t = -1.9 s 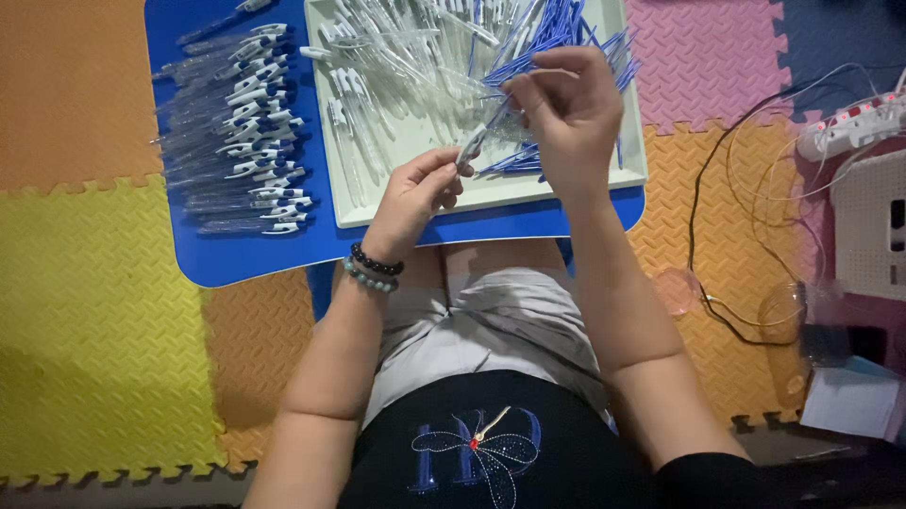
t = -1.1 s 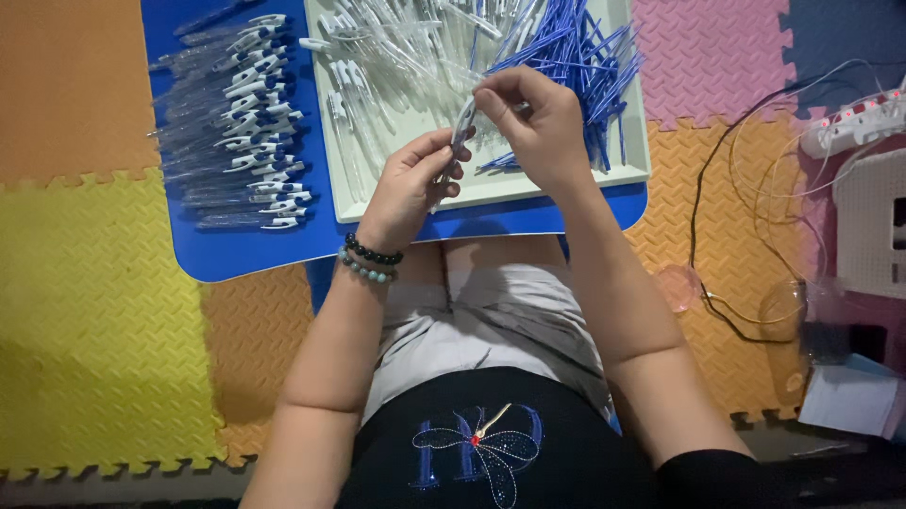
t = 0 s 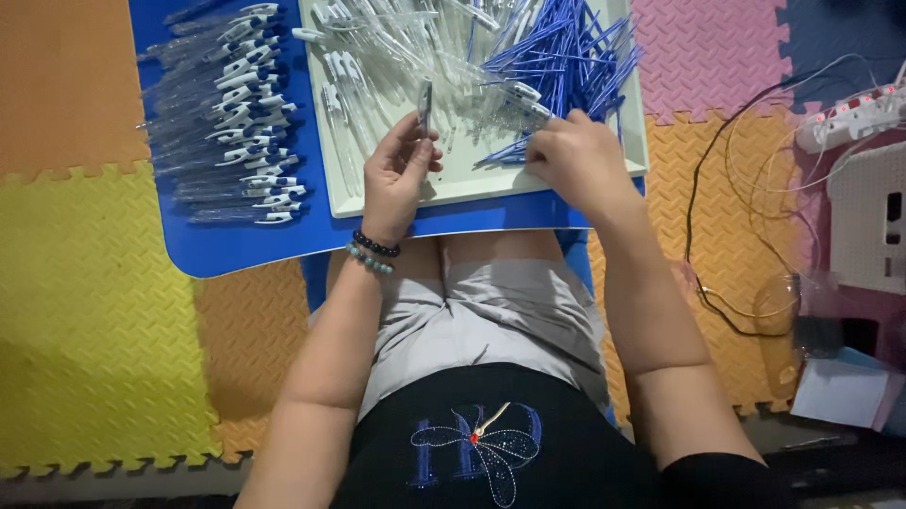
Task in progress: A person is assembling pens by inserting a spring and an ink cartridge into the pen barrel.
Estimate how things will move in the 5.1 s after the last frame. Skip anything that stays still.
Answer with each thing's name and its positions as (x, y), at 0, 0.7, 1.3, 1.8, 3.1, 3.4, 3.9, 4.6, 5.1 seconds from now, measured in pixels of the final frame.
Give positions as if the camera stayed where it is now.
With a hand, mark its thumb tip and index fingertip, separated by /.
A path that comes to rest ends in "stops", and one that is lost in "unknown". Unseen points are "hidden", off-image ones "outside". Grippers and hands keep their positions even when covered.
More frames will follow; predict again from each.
clear pen barrel with white clip: (423, 117) (422, 125) (441, 137) (446, 142) stops
blue pen plunger: hidden (458, 150) (494, 79) (486, 89) (479, 107) stops
left hand: (427, 142)/(420, 111) (445, 147)/(440, 125) (432, 149)/(444, 130) (436, 156)/(448, 136) stops
right hand: (535, 168)/(536, 161) (474, 163)/(464, 136) (484, 89)/(497, 61) (482, 91)/(496, 68) (483, 92)/(497, 87) (480, 98)/(504, 97) (486, 95)/(493, 87) (481, 98)/(491, 101) (484, 107)/(486, 107)

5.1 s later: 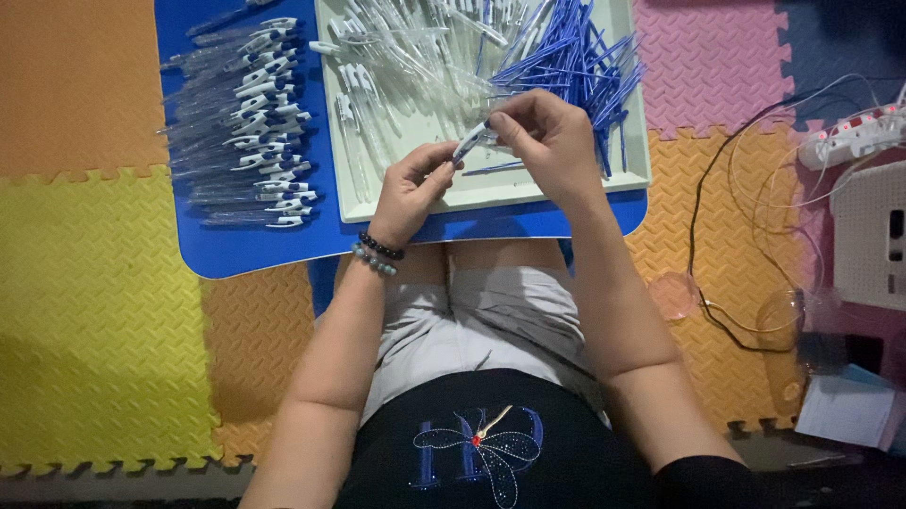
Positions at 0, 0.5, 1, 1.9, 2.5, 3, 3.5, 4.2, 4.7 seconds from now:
clear pen barrel with white clip: (460, 151) (470, 144) (472, 146) (473, 150) (473, 154) (472, 156) (471, 157) (236, 171) hidden
left hand: (451, 166)/(460, 149) (461, 160)/(473, 144) (466, 159)/(476, 136) (465, 165)/(474, 145) (466, 170)/(472, 149) (466, 172)/(472, 152) (462, 171)/(470, 152) (236, 193)/(250, 174) (314, 143)/(322, 127)
right hand: (493, 118)/(495, 118) (502, 114)/(507, 118) (510, 118)/(519, 126) (512, 123)/(521, 135) (513, 130)/(526, 140) (512, 128)/(527, 141) (516, 127)/(527, 144) (525, 149)/(528, 144) (515, 164)/(519, 159)

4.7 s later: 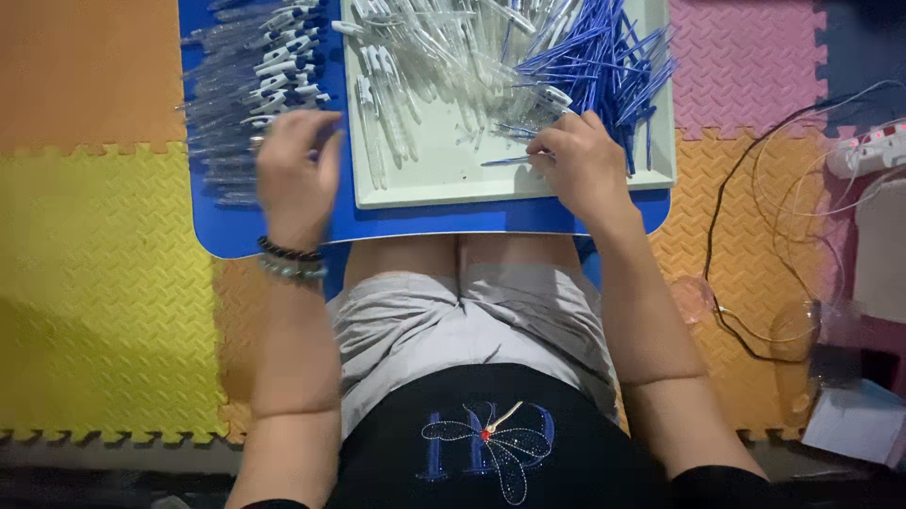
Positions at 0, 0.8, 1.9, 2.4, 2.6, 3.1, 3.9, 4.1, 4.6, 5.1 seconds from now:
clear pen barrel with white clip: hidden (383, 113) (475, 126) (482, 129) (489, 139) (496, 148) (495, 142) (485, 132) (467, 124) (494, 135)
blue ink cartridge: (521, 160) (521, 160) (521, 160) (534, 144) (553, 105) (543, 118) hidden hidden hidden hidden
blue pen plunger: hidden hidden hidden hidden hidden hidden hidden hidden (544, 150) (548, 108)
left hand: (332, 129)/(340, 112) (405, 119)/(390, 99) (474, 144)/(479, 124) (480, 154)/(487, 136) (479, 165)/(490, 143) (482, 169)/(495, 150) (477, 169)/(491, 147) (478, 164)/(483, 137) (469, 152)/(474, 128) (477, 169)/(490, 140)
right hand: (535, 159)/(538, 154) (545, 137)/(537, 121) (542, 139)/(547, 138) (531, 152)/(535, 143) (610, 85)/(598, 82) (582, 83)/(580, 64) (532, 114)/(535, 109) (564, 123)/(573, 130) (553, 157)/(560, 152) (548, 105)/(557, 68)

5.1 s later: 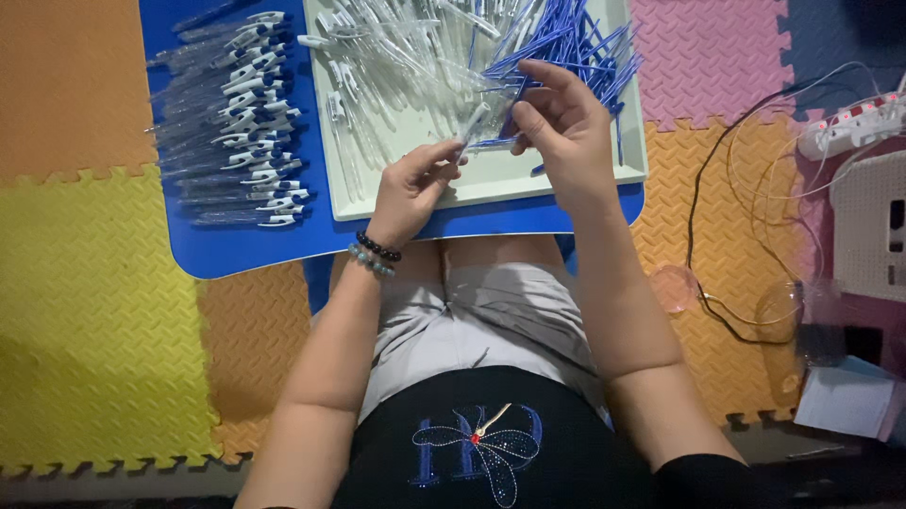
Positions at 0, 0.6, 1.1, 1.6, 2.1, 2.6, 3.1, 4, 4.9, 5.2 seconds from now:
blue pen plunger: (514, 107) (519, 87) (511, 91) (503, 86) (501, 80) (500, 77) (495, 80) (494, 86) (492, 100) hidden
right hand: (514, 105)/(520, 68) (521, 88)/(531, 58) (505, 99)/(518, 74) (497, 98)/(503, 74) (494, 92)/(498, 69) (495, 87)/(500, 67) (492, 93)/(490, 69) (491, 90)/(504, 79) (498, 88)/(493, 82) (497, 98)/(489, 93)

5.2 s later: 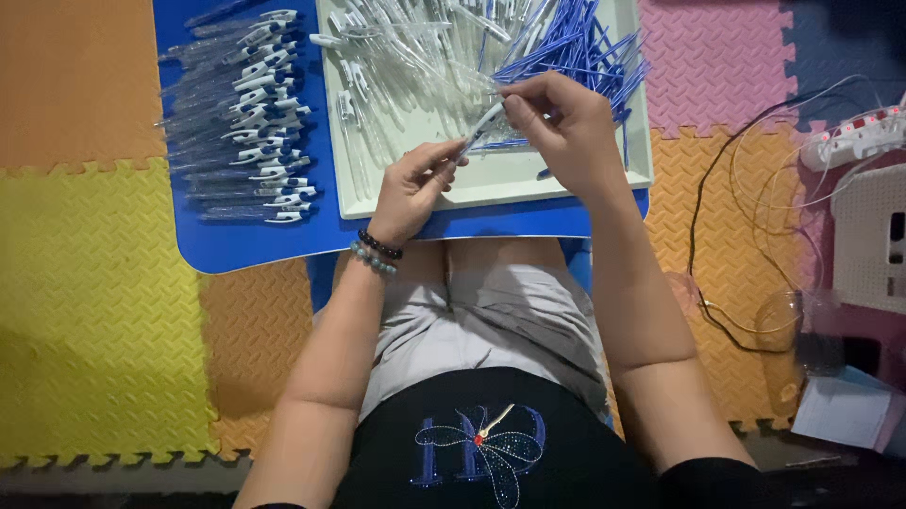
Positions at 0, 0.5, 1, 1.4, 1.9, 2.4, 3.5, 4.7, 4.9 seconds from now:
clear pen barrel with white clip: (471, 137) (471, 141) (473, 143) (475, 144) (478, 147) (480, 148) (214, 96) hidden hidden
left hand: (453, 166)/(465, 143) (455, 166)/(466, 146) (454, 165)/(466, 147) (454, 167)/(467, 150) (457, 169)/(470, 151) (462, 171)/(473, 153) (237, 95)/(246, 67) (336, 124)/(343, 106) (363, 152)/(344, 128)
right hand: (508, 101)/(500, 96) (513, 107)/(511, 113) (523, 103)/(525, 107) (525, 108)/(530, 119) (528, 113)/(544, 134) (526, 112)/(538, 129) (565, 141)/(566, 146) (471, 142)/(476, 150) (472, 142)/(475, 146)

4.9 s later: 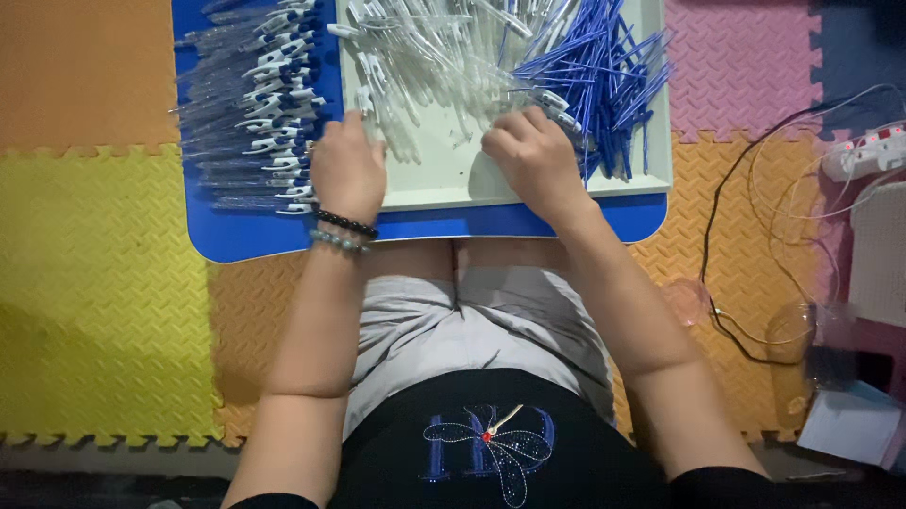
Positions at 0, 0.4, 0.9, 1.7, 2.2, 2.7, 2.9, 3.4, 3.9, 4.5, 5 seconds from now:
clear pen barrel with white clip: (369, 127) (392, 130) (456, 124) (476, 138) (479, 138) (470, 131) (464, 125) (483, 147) (484, 149) (485, 150) (487, 157)
blue ink cartridge: hidden hidden hidden hidden hidden (521, 145) (522, 144) (510, 118) (495, 124) (580, 113) (556, 138)
small metal spring: hidden (502, 119) (484, 109) (491, 105) (489, 109) hidden hidden hidden hidden hidden hidden
left hand: (377, 147)/(359, 121) (404, 127)/(412, 115) (469, 128)/(476, 117) (463, 154)/(478, 132) (463, 155)/(478, 130) (459, 152)/(462, 116) (457, 148)/(455, 114) (475, 159)/(483, 129) (477, 158)/(488, 127) (472, 162)/(474, 147) (476, 166)/(480, 152)
right hand: (488, 141)/(491, 144) (513, 112)/(512, 110) (490, 108)/(490, 104) (500, 99)/(503, 96) (495, 107)/(498, 99) (540, 140)/(543, 137) (541, 166)/(549, 161) (521, 129)/(521, 126) (520, 124)/(518, 124) (642, 93)/(626, 101) (621, 110)/(608, 117)

